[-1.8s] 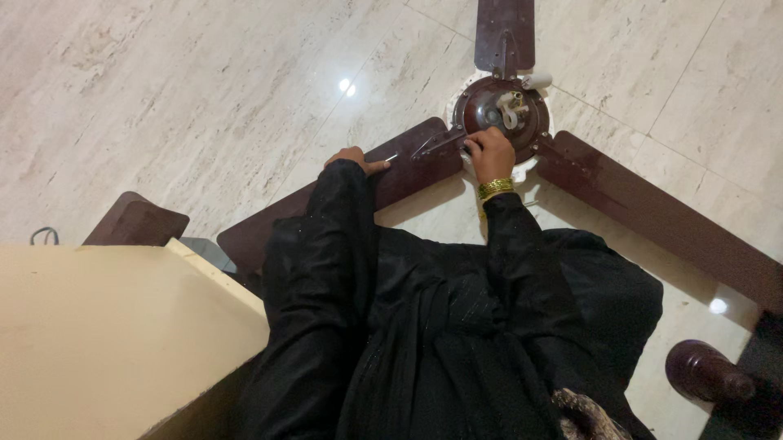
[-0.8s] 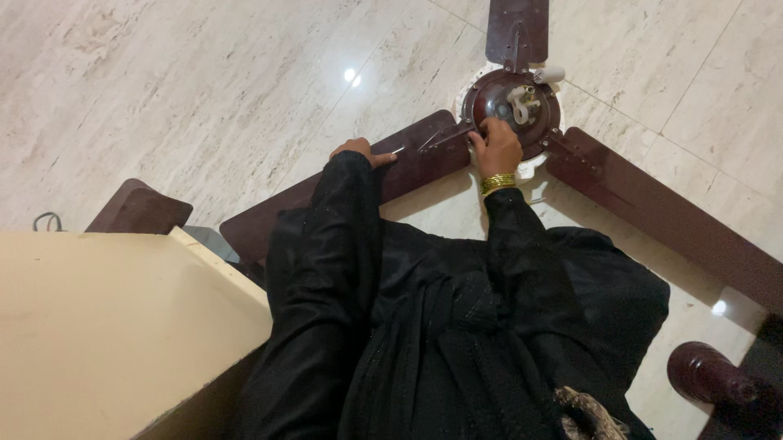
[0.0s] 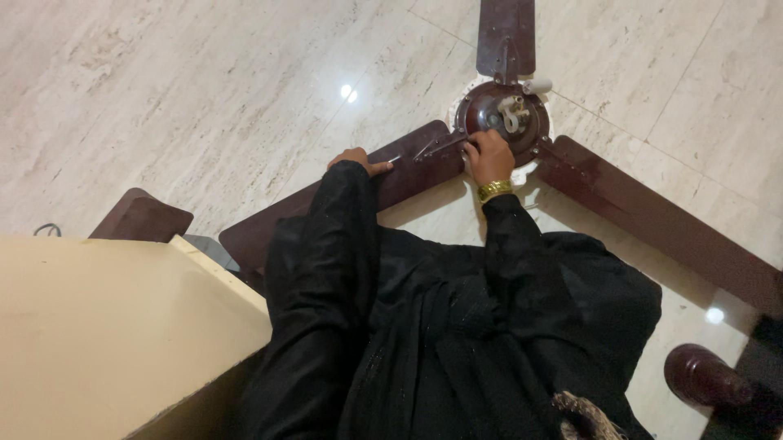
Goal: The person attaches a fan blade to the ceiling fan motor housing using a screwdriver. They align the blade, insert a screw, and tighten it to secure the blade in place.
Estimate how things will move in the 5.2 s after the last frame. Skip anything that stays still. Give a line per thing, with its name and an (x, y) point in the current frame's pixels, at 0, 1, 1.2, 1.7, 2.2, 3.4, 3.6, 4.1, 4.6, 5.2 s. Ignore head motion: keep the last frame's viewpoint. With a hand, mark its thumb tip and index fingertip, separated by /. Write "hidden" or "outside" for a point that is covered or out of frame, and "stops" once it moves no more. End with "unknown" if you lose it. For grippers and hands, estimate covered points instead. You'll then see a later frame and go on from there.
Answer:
yellow screwdriver: hidden (495, 215) (494, 215) (513, 218) (695, 427) (492, 106) (493, 118) (489, 117) (488, 117) (494, 123)
left hand: (391, 168)/(360, 168) (392, 166)/(361, 165) (393, 168)/(363, 160) (336, 250)/(323, 243) outside (381, 97)/(382, 61) (374, 194)/(387, 137) (368, 214)/(391, 150) (369, 216)/(394, 152) (479, 289)/(473, 235)
right hand: (465, 142)/(471, 140) (501, 219)/(506, 208) (502, 230)/(502, 211) (505, 226)/(517, 214) (698, 427)/outside (495, 105)/(506, 80) (496, 120)/(508, 96) (491, 122)/(500, 97) (490, 120)/(494, 96) (496, 120)/(497, 102)

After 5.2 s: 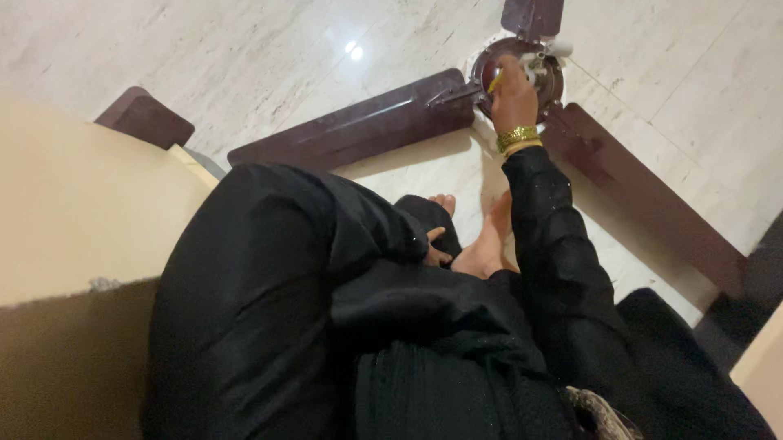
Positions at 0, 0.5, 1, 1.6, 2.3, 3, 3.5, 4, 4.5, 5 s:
yellow screwdriver: (494, 83) (504, 93) (489, 84) (483, 77) (486, 80) (477, 75) (484, 80) (484, 81) (487, 77) (496, 67)
left hand: (456, 247)/(458, 195) (416, 200)/(427, 182) (349, 180)/(365, 111) (336, 177)/(361, 113) stops
right hand: (497, 81)/(500, 61) (512, 91)/(523, 75) (494, 88)/(498, 66) (491, 71)/(492, 54) (489, 68)/(494, 72) (484, 75)/(480, 66) (479, 76)/(492, 72) (490, 85)/(490, 56) (485, 75)/(498, 61) (506, 66)/(514, 42)

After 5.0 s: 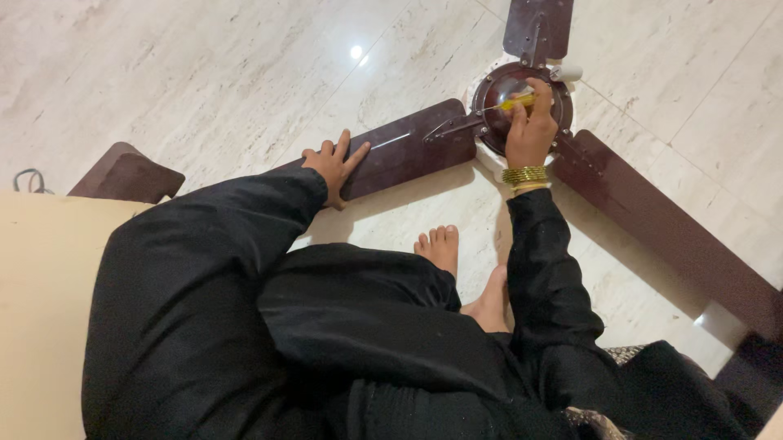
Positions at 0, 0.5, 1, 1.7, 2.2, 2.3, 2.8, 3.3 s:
yellow screwdriver: (510, 104) (506, 106) (494, 99) (489, 107) (487, 101) (487, 100) (485, 95) (502, 103)
right hand: (521, 102)/(530, 78) (512, 105)/(519, 82) (500, 98)/(497, 80) (494, 98)/(488, 80) (477, 84)/(480, 71) (472, 102)/(466, 83) (475, 91)/(490, 83) (499, 95)/(510, 81)

